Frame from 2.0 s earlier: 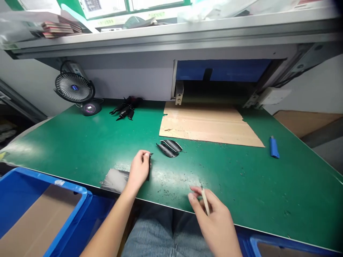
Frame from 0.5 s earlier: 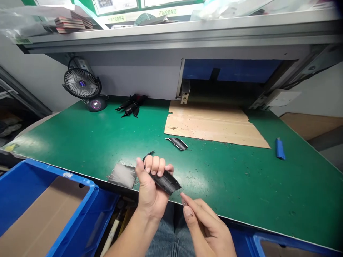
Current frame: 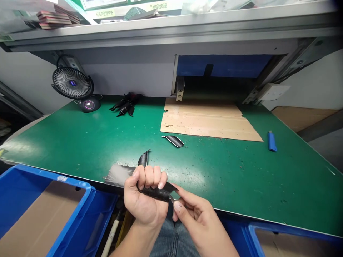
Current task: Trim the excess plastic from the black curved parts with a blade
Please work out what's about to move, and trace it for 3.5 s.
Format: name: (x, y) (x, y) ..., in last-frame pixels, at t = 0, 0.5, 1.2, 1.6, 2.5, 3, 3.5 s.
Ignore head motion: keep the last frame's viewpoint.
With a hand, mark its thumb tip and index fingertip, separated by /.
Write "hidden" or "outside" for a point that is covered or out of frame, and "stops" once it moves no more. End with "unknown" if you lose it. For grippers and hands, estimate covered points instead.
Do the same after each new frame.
utility knife: (174, 203) (176, 197) (193, 209) (213, 202) (179, 171) (175, 193) (213, 160)
black curved plastic part: (158, 191) (160, 191) (163, 190) (160, 174) (178, 162) stops
black curved plastic part: (174, 141) (174, 141) (174, 141) (174, 141) (160, 162) (157, 182) (118, 154)
left hand: (138, 169)/(139, 189) (140, 170)/(141, 190) (149, 165)/(149, 185) (143, 151)/(143, 167) (148, 138)/(149, 147) (133, 158)/(139, 177) (125, 151)/(122, 154)
right hand: (173, 200)/(167, 183) (177, 199)/(167, 189) (173, 189)/(176, 199) (188, 191)/(188, 186) (169, 167)/(167, 164) (171, 194)/(167, 177) (211, 166)/(216, 158)

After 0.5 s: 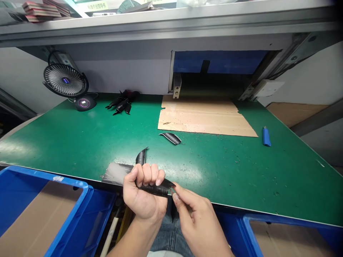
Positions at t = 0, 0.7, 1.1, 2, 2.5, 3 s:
utility knife: (173, 193) (190, 203) (209, 196) (176, 167) (172, 189) (210, 156)
black curved plastic part: (158, 188) (161, 186) (157, 171) (176, 159) stops
black curved plastic part: (171, 138) (171, 138) (171, 138) (158, 160) (154, 179) (115, 153)
left hand: (137, 168)/(138, 187) (146, 162)/(146, 182) (140, 148)/(140, 165) (145, 135)/(146, 145) (129, 156)/(136, 174) (122, 149)/(119, 152)
right hand: (175, 194)/(165, 186) (170, 185)/(173, 195) (185, 187)/(186, 181) (166, 164)/(165, 161) (168, 190)/(165, 174) (207, 161)/(213, 154)

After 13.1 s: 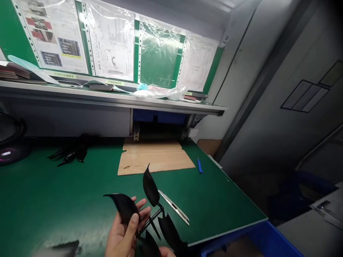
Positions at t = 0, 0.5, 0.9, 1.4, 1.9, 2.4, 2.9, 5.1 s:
black curved plastic part: (124, 206) (137, 220) (153, 223) (146, 211) (144, 239) (120, 203) (125, 201) (85, 238)
black curved plastic part: (147, 245) outside outside outside outside (156, 247) (158, 240) hidden
black curved plastic part: (151, 187) (163, 192) (171, 200) (171, 244) (170, 209) (181, 188) stops
black curved plastic part: (171, 233) outside outside (188, 247) (180, 205) (185, 180) stops
black plastic sprue runner: (152, 220) (169, 249) (162, 254) outside outside (138, 218) (138, 232) hidden
left hand: (136, 205)/(134, 196) outside/(157, 243) unknown

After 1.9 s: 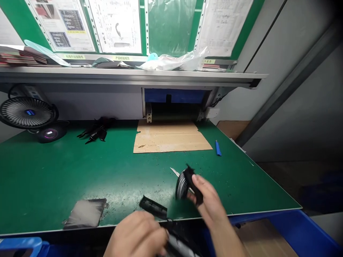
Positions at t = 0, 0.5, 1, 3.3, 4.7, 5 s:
utility knife: (176, 173) (176, 173) (176, 173) hidden (139, 224) (138, 220)
black curved plastic part: (154, 207) (134, 175) (137, 174) (105, 199) (118, 208) (118, 206)
black curved plastic part: (180, 245) (165, 215) (168, 210) hidden (146, 171) (146, 171)
black curved plastic part: (182, 186) (194, 169) stops
black curved plastic part: (193, 184) (200, 162) stops
black plastic sprue runner: (165, 224) (150, 189) (150, 200) hidden hidden hidden
left hand: (159, 222)/(162, 224) (143, 190)/(144, 190) (142, 194)/(145, 198) (108, 199)/(116, 181) (105, 184)/(115, 192) (105, 185)/(115, 193)
right hand: (188, 176)/(183, 178) (179, 184)/(178, 177) (166, 215)/(158, 214) unknown

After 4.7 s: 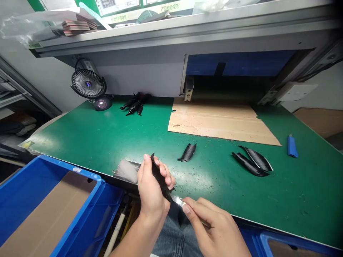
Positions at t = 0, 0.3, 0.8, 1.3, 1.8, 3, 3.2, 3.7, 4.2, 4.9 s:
utility knife: (181, 203) (179, 199) (211, 213) (201, 173) (197, 153) (181, 196) (181, 195) (183, 192) (193, 209) (177, 210)
black curved plastic part: (160, 180) (161, 178) (165, 180) (153, 170) (172, 164) (176, 162) stops
black curved plastic part: (188, 152) (188, 152) (188, 152) (188, 152) (191, 150) (164, 171) (166, 171) (166, 172) (161, 171) (160, 159)
left hand: (148, 153)/(158, 164) (148, 154)/(158, 166) (153, 157)/(158, 163) (153, 155)/(150, 152) (171, 146)/(171, 145) (154, 143)/(163, 155) (153, 145)/(164, 157) (152, 147)/(160, 157) (155, 149)/(157, 154) (153, 148)/(154, 147)
right hand: (186, 207)/(180, 208) (188, 206)/(182, 203) (184, 199)/(188, 196) unknown

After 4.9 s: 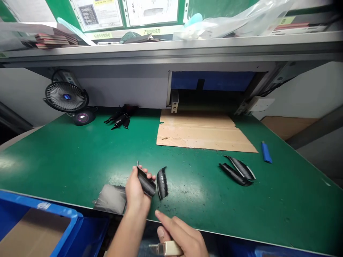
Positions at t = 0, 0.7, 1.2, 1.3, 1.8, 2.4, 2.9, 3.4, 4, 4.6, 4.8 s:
utility knife: (166, 248) (191, 239) (185, 236) (183, 232) (175, 235) (178, 232) (185, 232) (224, 213) (255, 180) (178, 238) (178, 240)
black curved plastic part: (146, 183) (155, 185) stops
black curved plastic part: (234, 175) (176, 209) (160, 210) (160, 218) (162, 227) (166, 232) (163, 221) (198, 193) (216, 185) stops
black curved plastic part: (241, 168) (241, 168) (241, 168) (241, 168) (241, 168) (241, 168) (241, 168) (241, 168) (232, 165) (159, 224) (161, 232)
left hand: (138, 168)/(138, 168) (169, 179)/(174, 184) (137, 175)/(137, 198) (132, 179)/(133, 206) (133, 187)/(135, 218) (135, 193)/(139, 228) (137, 184)/(137, 213) (176, 186)/(169, 182) (203, 202)/(187, 186) (134, 197)/(138, 220) (135, 209)/(137, 230)
right hand: (166, 226)/(157, 208) (206, 225)/(184, 216) (188, 244)/(179, 224) (181, 238)/(174, 214) (175, 237)/(165, 211) (176, 233)/(168, 215) (190, 242)/(184, 218) (211, 200)/(210, 218) (241, 175)/(241, 181) (181, 242)/(173, 212) (175, 246)/(164, 218)

